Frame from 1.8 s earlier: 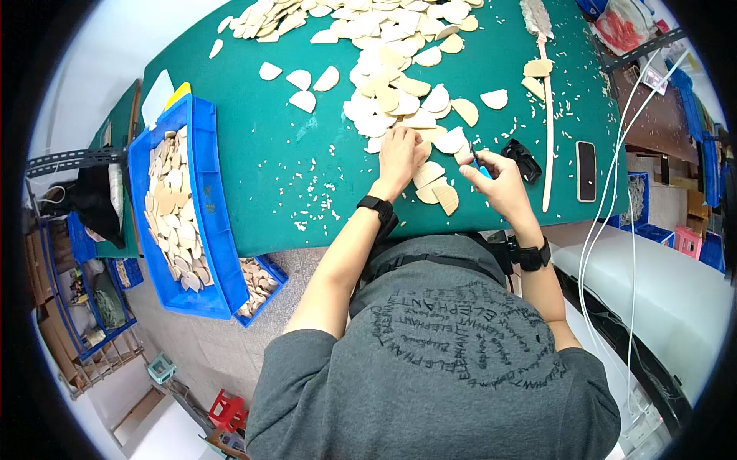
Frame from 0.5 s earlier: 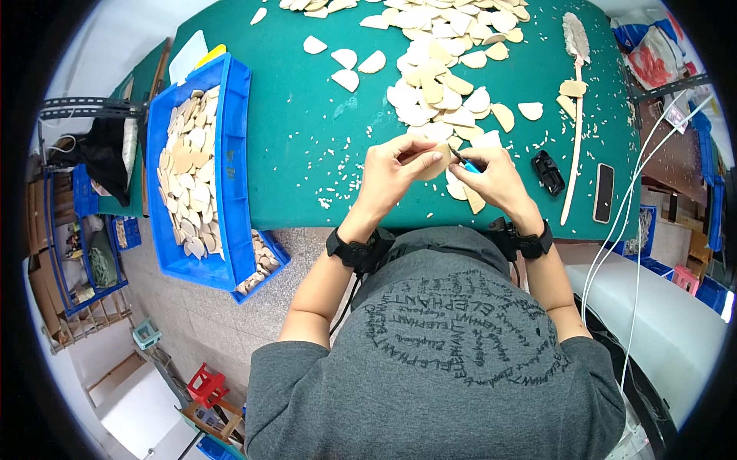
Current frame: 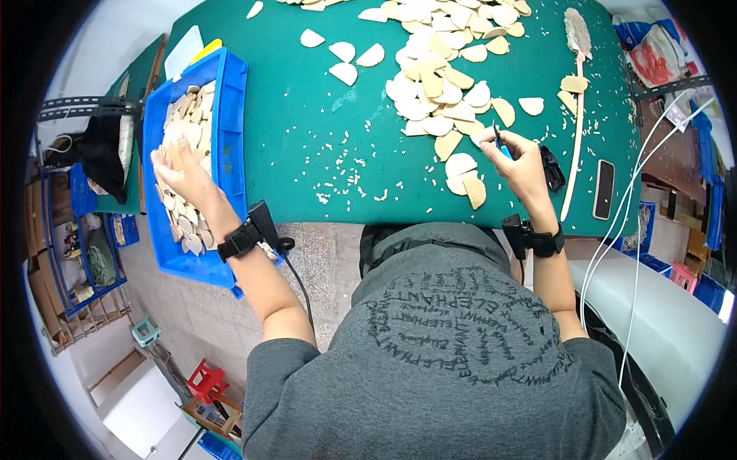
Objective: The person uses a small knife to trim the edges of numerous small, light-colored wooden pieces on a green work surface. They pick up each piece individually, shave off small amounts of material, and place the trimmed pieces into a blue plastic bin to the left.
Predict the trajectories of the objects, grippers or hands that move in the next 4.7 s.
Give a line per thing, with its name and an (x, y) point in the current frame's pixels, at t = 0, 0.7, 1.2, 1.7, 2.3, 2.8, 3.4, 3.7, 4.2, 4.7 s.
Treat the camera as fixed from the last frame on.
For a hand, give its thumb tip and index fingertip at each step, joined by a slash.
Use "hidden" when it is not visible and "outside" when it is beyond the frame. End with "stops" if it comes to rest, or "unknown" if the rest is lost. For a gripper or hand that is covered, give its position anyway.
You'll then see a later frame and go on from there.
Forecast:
blue-handled cutter: (501, 144) (502, 164) (491, 163) (477, 162) (473, 160) (470, 157) (536, 162) (531, 175) (501, 163) (481, 161)
half-round wooden piece: (416, 128) (429, 126) (422, 127) (443, 154) (436, 158) (403, 155) hidden hidden hidden hidden
half-round wooden piece: (474, 192) (474, 192) (474, 192) (474, 192) (474, 192) (474, 192) (478, 193) (485, 166) (473, 159) (452, 157)
left hand: (178, 138)/(160, 149) (439, 145)/(428, 131) (445, 149)/(433, 135) (445, 150)/(444, 134) (436, 157)/(432, 141) (398, 151)/(397, 136) (467, 189)/(483, 176) (484, 169)/(481, 165) (471, 154)/(471, 149) (452, 155)/(452, 149)
right hand: (482, 147)/(485, 146) (488, 165)/(489, 161) (477, 164)/(480, 158) (463, 168)/(464, 158) (458, 163)/(459, 156) (449, 159)/(454, 156) (520, 163)/(518, 163) (518, 176)/(519, 174) (489, 167)/(487, 157) (470, 167)/(470, 159)

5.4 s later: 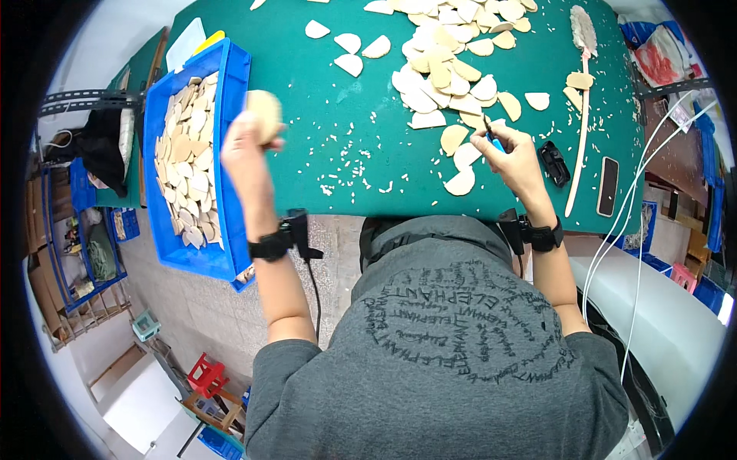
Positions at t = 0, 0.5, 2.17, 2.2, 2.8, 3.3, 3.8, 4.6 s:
blue-handled cutter: (493, 137) (526, 152) (477, 154) (476, 154) (520, 143) (533, 159) (498, 152) (476, 155)
half-round wooden piece: (461, 182) (464, 182) (443, 149) (442, 150) (191, 144) hidden hidden hidden
half-round wooden piece: (466, 155) (466, 155) (466, 155) (466, 155) (466, 155) (479, 153) (474, 144) (442, 148)
left hand: (246, 115)/(264, 109) (464, 185)/(449, 170) (436, 152)/(434, 134) (435, 152)/(433, 134) (241, 117)/(211, 119) (471, 157)/(466, 145) (469, 146)/(466, 122) (442, 148)/(440, 129)
right hand: (475, 140)/(477, 141) (510, 154)/(511, 154) (465, 156)/(464, 145) (464, 156)/(464, 146) (504, 145)/(503, 141) (520, 160)/(519, 155) (484, 157)/(481, 148) (463, 160)/(463, 152)

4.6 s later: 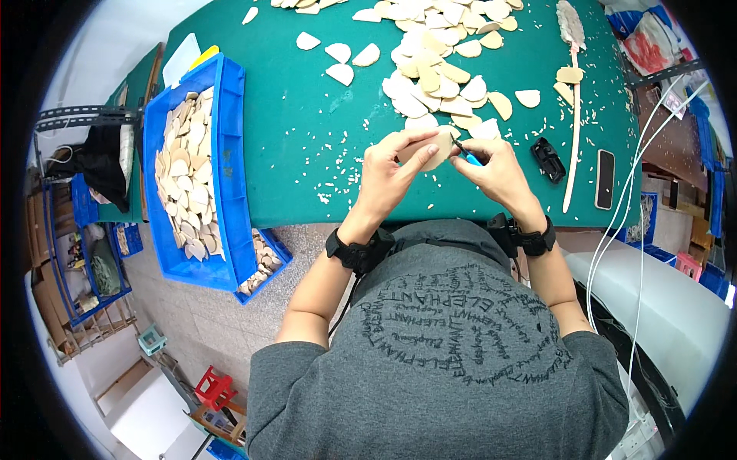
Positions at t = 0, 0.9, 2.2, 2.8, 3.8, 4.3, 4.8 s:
blue-handled cutter: (468, 155) (518, 152) (475, 150) (460, 147) (527, 149) (503, 104) (542, 88)
half-round wooden piece: hidden (446, 134) (433, 139) (415, 137) hidden hidden hidden
bunch of wooden pieces: (427, 92) (427, 92) (427, 92) (427, 92) (426, 89) (431, 111) (433, 119)
half-round wooden piece: (527, 98) (527, 98) (527, 98) (527, 98) (527, 98) (503, 98) hidden
half-round wooden piece: (501, 105) (501, 105) (501, 105) (501, 105) (501, 105) (498, 121) hidden
left hand: (434, 150)/(431, 131) (444, 145)/(438, 123) (447, 138)/(437, 132) (428, 137)/(418, 130) (441, 62)/(410, 37) (442, 113)/(440, 96) (452, 121)/(452, 97)
right hand: (455, 161)/(456, 153) (502, 154)/(501, 149) (462, 152)/(461, 143) (448, 152)/(446, 146) (513, 147)/(514, 144) (499, 108)/(508, 91) (542, 96)/(547, 80)

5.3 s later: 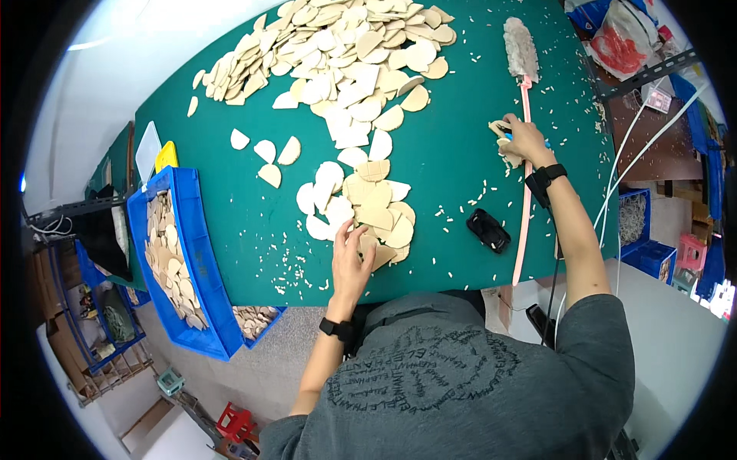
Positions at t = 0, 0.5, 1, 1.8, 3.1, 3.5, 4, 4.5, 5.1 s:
blue-handled cutter: (506, 133) (421, 180) (442, 235) (298, 276) (362, 268) (382, 267) (327, 256) (319, 267) (318, 269)
half-round wooden piece: (501, 128) (394, 188) hidden hidden hidden hidden hidden hidden hidden
half-round wooden piece: (509, 153) (400, 211) hidden hidden hidden hidden hidden hidden hidden
half-round wooden piece: (318, 228) (318, 228) (321, 219) (249, 293) hidden hidden hidden hidden hidden
half-round wooden piece: (305, 199) (305, 199) (305, 199) (305, 199) (305, 199) (307, 214) (266, 278) (256, 296) (256, 301)
left hand: (373, 245)/(365, 228) (373, 242)/(366, 228) (325, 221)/(308, 217) (256, 287)/(249, 271) (171, 257)/(176, 246) (316, 195)/(305, 192) (268, 257)/(278, 242) (272, 277)/(269, 254) (270, 280)/(267, 258)
right hand: (503, 153)/(506, 121) (411, 200)/(411, 166) (427, 220)/(425, 221) (284, 285)/(290, 269) (347, 250)/(349, 252) (375, 255)/(370, 251) (322, 272)/(325, 255) (314, 283)/(320, 266) (313, 283)/(318, 273)

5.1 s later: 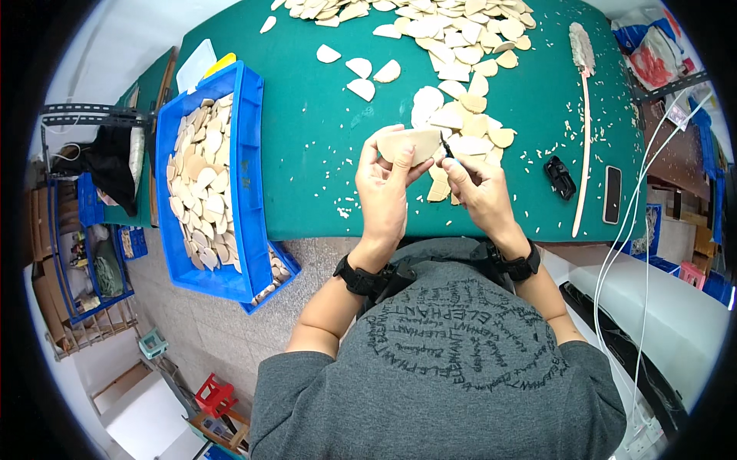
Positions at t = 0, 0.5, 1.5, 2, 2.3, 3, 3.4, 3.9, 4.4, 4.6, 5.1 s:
blue-handled cutter: (449, 154) (488, 159) (464, 140) (501, 157) (513, 160) (468, 155) (464, 154) (460, 156) (458, 157) (463, 152) (501, 160)
half-round wooden piece: hidden (425, 105) (427, 132) hidden hidden hidden hidden hidden hidden hidden hidden
half-round wooden piece: hidden hidden hidden (448, 111) (453, 110) (434, 128) (434, 142) (426, 150) (419, 153) (407, 153) hidden
left hand: (408, 144)/(399, 126) (256, 117)/(254, 111) (415, 129)/(415, 120) (354, 107)/(345, 101) (447, 130)/(439, 113) (418, 138)/(409, 132) (425, 147)/(410, 139) (423, 151)/(409, 144) (421, 151)/(407, 146) (408, 150)/(395, 144) (357, 89)/(352, 86)
right hand: (445, 164)/(440, 164) (485, 149)/(473, 149) (466, 150)/(454, 144) (498, 154)/(486, 149) (511, 160)/(498, 157) (466, 164)/(459, 159) (461, 166)/(456, 156) (456, 166)/(455, 157) (455, 169)/(452, 171) (458, 164)/(452, 171) (498, 155)/(488, 153)

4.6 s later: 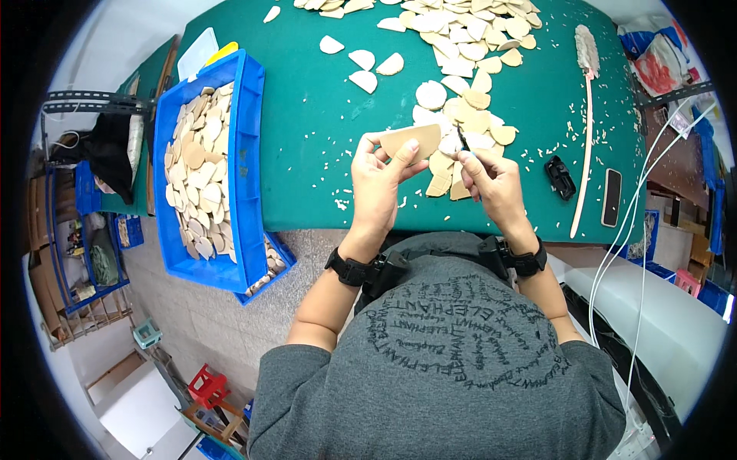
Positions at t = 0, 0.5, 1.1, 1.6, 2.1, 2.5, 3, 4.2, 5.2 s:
blue-handled cutter: (465, 147) (503, 158) (497, 141) (466, 140) (460, 154) (455, 155) (454, 154) (464, 149) (479, 150)
half-round wooden piece: hidden (438, 91) (447, 90) (438, 128) (418, 154) (414, 158) (415, 160) (371, 149) hidden
left hand: (411, 142)/(397, 135) (360, 79)/(356, 76) (434, 98)/(432, 98) (427, 130)/(431, 134) (425, 150)/(426, 143) (423, 153)/(422, 145) (424, 156)/(420, 147) (372, 146)/(373, 140) (441, 136)/(437, 127)
right hand: (460, 159)/(454, 165) (501, 152)/(490, 150) (498, 145)/(488, 137) (470, 149)/(461, 144) (461, 166)/(455, 149) (457, 169)/(454, 152) (455, 166)/(450, 156) (468, 158)/(457, 156) (481, 158)/(477, 152)

